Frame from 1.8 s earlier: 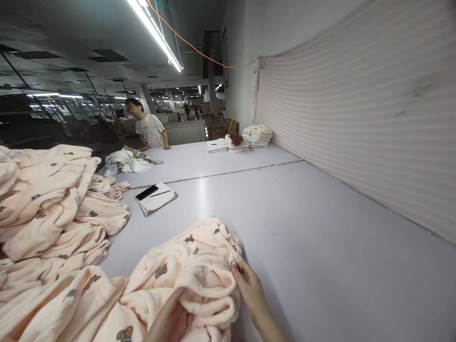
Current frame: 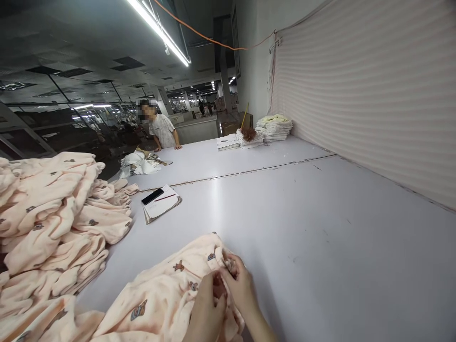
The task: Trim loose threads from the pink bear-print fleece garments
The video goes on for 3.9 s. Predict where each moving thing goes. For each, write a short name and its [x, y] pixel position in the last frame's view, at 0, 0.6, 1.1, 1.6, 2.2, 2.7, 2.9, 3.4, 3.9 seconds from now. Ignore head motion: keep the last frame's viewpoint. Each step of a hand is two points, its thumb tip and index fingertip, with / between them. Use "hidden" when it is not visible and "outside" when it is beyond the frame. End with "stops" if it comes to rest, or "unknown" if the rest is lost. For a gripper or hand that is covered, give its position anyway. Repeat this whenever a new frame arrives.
pink bear-print fleece garment: [178, 294] [172, 300] [171, 300] [168, 300] [170, 300] [160, 304] [157, 307] [163, 311] [173, 311]
black thread snips: [228, 264] [222, 282] [221, 299] [223, 293] [203, 300] [195, 304] [199, 305] [222, 295] outside
left hand: [224, 293]/[222, 273] [210, 296]/[213, 291] [195, 296]/[202, 279] [186, 298]/[188, 288] [176, 314]/[177, 306] [176, 320]/[172, 334] [175, 329]/outside unknown
right hand: [222, 268]/[224, 259] [214, 278]/[209, 273] [213, 301]/[209, 288] [216, 294]/[211, 280] [197, 307]/[188, 297] [198, 307]/[194, 315] [198, 312]/[194, 311] [218, 297]/[214, 302] outside

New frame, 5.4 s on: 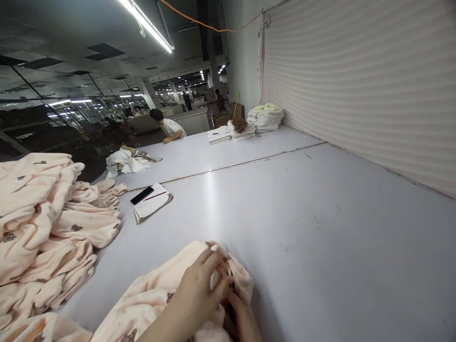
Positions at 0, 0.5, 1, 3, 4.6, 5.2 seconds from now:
pink bear-print fleece garment: [175, 294] [174, 298] [168, 302] [179, 300] [176, 286] [181, 292]
black thread snips: [229, 277] [226, 265] [215, 286] [224, 297] hidden [229, 279]
left hand: [218, 279]/[220, 277] [199, 282]/[205, 282] [200, 283]/[206, 271] unknown
right hand: [227, 286]/[220, 275] [222, 266]/[219, 257] [213, 289]/[207, 279] [221, 298]/[216, 292] unknown

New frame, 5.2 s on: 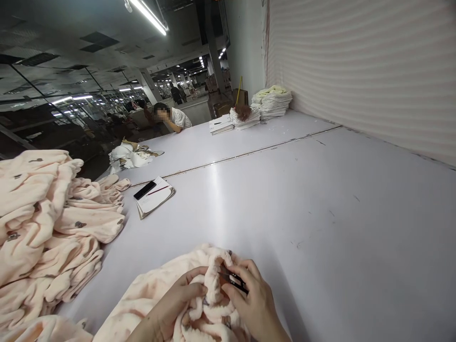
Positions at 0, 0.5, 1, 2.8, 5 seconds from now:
pink bear-print fleece garment: [182, 296] [178, 298] [178, 308] outside [165, 337]
black thread snips: [234, 280] [230, 281] [236, 288] outside [238, 293]
left hand: [208, 290]/[214, 269] [203, 307]/[217, 281] [208, 320]/[214, 310] outside outside/[182, 310]
right hand: [232, 280]/[229, 268] [229, 279]/[222, 275] [241, 294]/[233, 291] outside [222, 297]/[224, 277]

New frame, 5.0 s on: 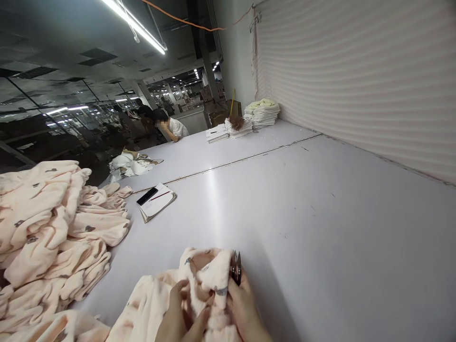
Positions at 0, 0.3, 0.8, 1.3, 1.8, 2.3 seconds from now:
pink bear-print fleece garment: [182, 299] [185, 297] [188, 298] [189, 297] [191, 295] [177, 302]
black thread snips: [236, 269] [232, 279] [236, 282] [244, 268] [248, 267] [226, 300]
left hand: [206, 305]/[193, 281] [226, 280]/[228, 265] [215, 268]/[217, 273] [212, 276]/[208, 273] [211, 294]/[206, 290] unknown
right hand: [223, 271]/[224, 259] [224, 282]/[229, 263] [231, 283]/[228, 273] [235, 267]/[232, 260] [237, 263]/[237, 259] [231, 306]/[217, 296]

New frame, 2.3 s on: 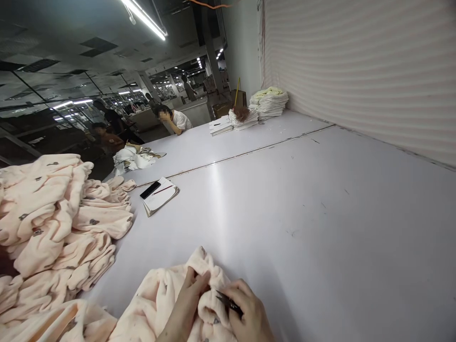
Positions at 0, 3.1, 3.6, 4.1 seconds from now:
pink bear-print fleece garment: [178, 302] hidden [116, 223] [116, 223]
black thread snips: [229, 303] hidden hidden [131, 263]
white paper notebook: [160, 196] [160, 196] [150, 215] [142, 245]
black smartphone: [150, 189] [150, 189] [138, 206] [135, 227]
red pen: [163, 190] [163, 190] [164, 203] [173, 230]
right hand: [235, 309]/[219, 299] [141, 225]/[146, 216] [148, 241]/[149, 233] [164, 229]/[160, 232]

